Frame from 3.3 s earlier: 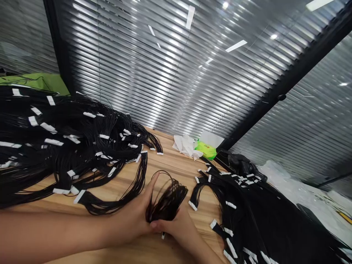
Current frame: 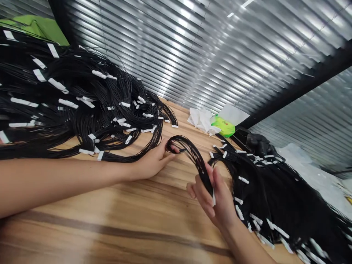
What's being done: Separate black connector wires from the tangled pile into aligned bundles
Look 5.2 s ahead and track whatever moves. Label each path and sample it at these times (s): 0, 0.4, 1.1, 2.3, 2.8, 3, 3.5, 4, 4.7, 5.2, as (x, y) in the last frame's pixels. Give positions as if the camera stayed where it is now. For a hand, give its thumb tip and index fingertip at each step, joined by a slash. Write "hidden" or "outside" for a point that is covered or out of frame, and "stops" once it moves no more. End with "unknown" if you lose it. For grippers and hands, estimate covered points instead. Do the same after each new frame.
black wire bundle with white connectors: (190, 147) (200, 131) (186, 138) (159, 145) (163, 147) (165, 141) (165, 145) (166, 140) (188, 136) (189, 136)
left hand: (176, 154)/(178, 147) (182, 165)/(185, 167) (182, 166)/(184, 162) (177, 172)/(190, 175) (184, 176)/(184, 185) (186, 176)/(194, 178) (185, 176)/(180, 179) (182, 177)/(178, 179) (182, 161)/(181, 165) (179, 160)/(177, 163)
right hand: (208, 166)/(197, 170) (212, 167)/(206, 160) (191, 166)/(187, 180) (176, 175)/(165, 178) (180, 176)/(170, 182) (177, 181)/(167, 182) (183, 177)/(176, 190) (181, 178)/(169, 184) (191, 167)/(183, 174) (192, 167)/(186, 174)

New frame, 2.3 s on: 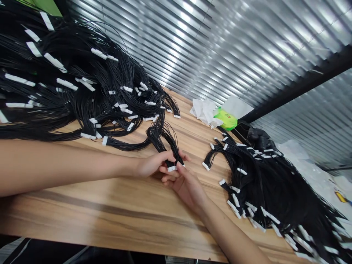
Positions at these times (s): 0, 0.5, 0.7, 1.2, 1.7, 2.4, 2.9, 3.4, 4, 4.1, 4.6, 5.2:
black wire bundle with white connectors: (161, 133) (165, 135) (167, 129) (167, 132) (168, 128) (190, 125) (191, 125) (190, 125) (191, 126) (186, 126) (186, 127) (193, 126)
left hand: (178, 160)/(190, 163) (186, 163)/(185, 172) (188, 162)/(194, 165) (186, 162)/(180, 166) (183, 164)/(179, 166) (184, 149)/(182, 153) (181, 148)/(178, 151) (175, 134)/(176, 130) unknown
right hand: (177, 162)/(166, 165) (181, 163)/(171, 169) (177, 167)/(168, 169) (184, 164)/(177, 176) (182, 165)/(170, 171) (192, 155)/(184, 162) (193, 156)/(186, 162) (193, 171)/(185, 176) (195, 164)/(186, 170) (193, 163)/(185, 168) (192, 161)/(185, 166) (198, 158)/(190, 165)

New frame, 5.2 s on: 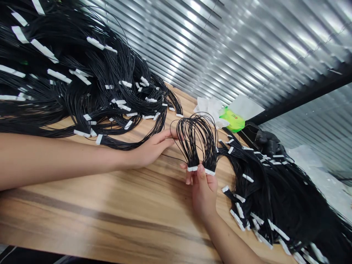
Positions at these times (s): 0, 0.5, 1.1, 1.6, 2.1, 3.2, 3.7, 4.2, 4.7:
black wire bundle with white connectors: (196, 127) (198, 128) (198, 127) (199, 126) (198, 126) (202, 126) (180, 132) stops
left hand: (177, 141)/(185, 140) (179, 138)/(179, 137) (185, 162)/(186, 162) (185, 160)/(184, 161) (184, 159)/(177, 159) (173, 130)/(174, 130) (180, 140)/(180, 147) (177, 146)/(184, 148) (180, 146)/(183, 148)
right hand: (200, 164)/(190, 170) (200, 162)/(192, 168) (199, 163)/(192, 168) (197, 164)/(188, 172) (192, 165)/(185, 176) (201, 167)/(192, 166) (192, 186)/(181, 183) (191, 175)/(180, 174) (191, 173)/(182, 171)

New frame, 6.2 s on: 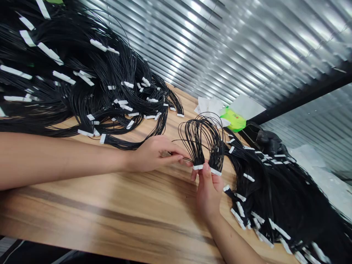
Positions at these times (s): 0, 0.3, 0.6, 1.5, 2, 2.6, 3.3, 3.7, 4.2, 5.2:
black wire bundle with white connectors: (202, 128) (197, 127) (194, 129) (191, 132) (196, 134) (202, 128) (200, 127) (190, 128) (190, 134) (179, 138)
left hand: (183, 156)/(188, 157) (181, 156)/(188, 158) (183, 158)/(186, 159) (182, 161)/(180, 160) (183, 165)/(172, 159) (177, 142)/(180, 140) (181, 146)/(184, 143) (178, 135)/(180, 136) (182, 143)/(181, 144) (185, 151)/(185, 151)
right hand: (204, 163)/(196, 168) (201, 163)/(194, 165) (198, 162)/(190, 165) (192, 160)/(187, 171) (206, 154)/(201, 161) (207, 160)/(199, 165) (200, 163)/(193, 165) (196, 167)/(187, 169) (200, 185)/(187, 184) (196, 180)/(183, 180)

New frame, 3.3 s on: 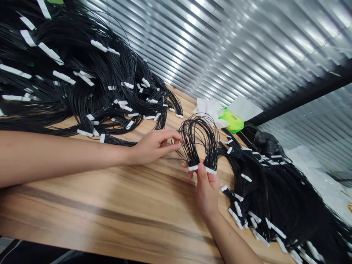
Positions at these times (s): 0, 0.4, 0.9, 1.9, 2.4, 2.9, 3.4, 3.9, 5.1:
black wire bundle with white connectors: (199, 128) (189, 129) (189, 134) (178, 139) (177, 136) (172, 135) (171, 134) (202, 127) (203, 126)
left hand: (181, 146)/(183, 144) (177, 136)/(179, 137) (181, 143)/(180, 144) (184, 151)/(184, 152) (182, 145)/(182, 148) (183, 148)/(185, 149) (182, 147)/(184, 148) (181, 147)/(187, 141) (180, 153)/(188, 156)
right hand: (199, 163)/(192, 165) (195, 168)/(186, 169) (199, 185)/(186, 184) (194, 180)/(182, 180) (195, 169)/(185, 170) (188, 173)/(178, 175) (185, 174)/(175, 175) (202, 165)/(195, 164) (200, 164)/(193, 164)

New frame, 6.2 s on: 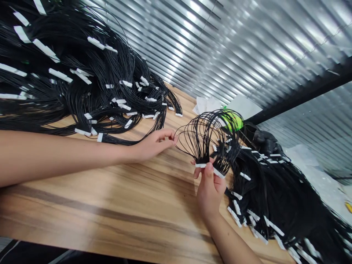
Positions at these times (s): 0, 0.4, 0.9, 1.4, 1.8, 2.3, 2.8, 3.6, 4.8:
black wire bundle with white connectors: (212, 127) (194, 126) (176, 135) (172, 134) (169, 134) (171, 132) (185, 132) (196, 128) (192, 129)
left hand: (177, 143)/(173, 146) (174, 133)/(170, 144) (180, 150)/(181, 153) (180, 148)/(185, 151) (181, 151)/(184, 154) (182, 145)/(181, 146) unknown
right hand: (208, 163)/(204, 161) (197, 166)/(189, 164) (188, 186)/(178, 183) (186, 177)/(178, 176) (184, 175)/(174, 175) (185, 170)/(176, 169) (193, 164)/(186, 164) (199, 161)/(192, 161) (194, 160)/(187, 165)

